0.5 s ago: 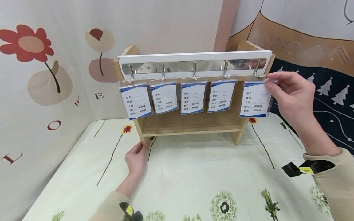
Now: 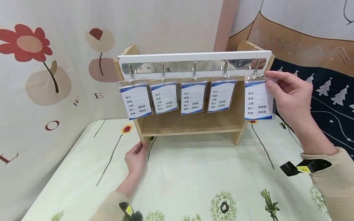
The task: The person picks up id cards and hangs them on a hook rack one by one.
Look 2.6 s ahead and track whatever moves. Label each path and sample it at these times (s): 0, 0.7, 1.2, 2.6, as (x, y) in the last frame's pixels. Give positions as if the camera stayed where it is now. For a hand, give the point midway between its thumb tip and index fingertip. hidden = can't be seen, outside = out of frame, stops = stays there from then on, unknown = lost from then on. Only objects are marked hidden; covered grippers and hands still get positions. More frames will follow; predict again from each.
blue and white ID card in clear holder: (259, 99) (254, 99) (249, 95) (248, 93)
right hand: (263, 76) (259, 78) (257, 80) (253, 133)

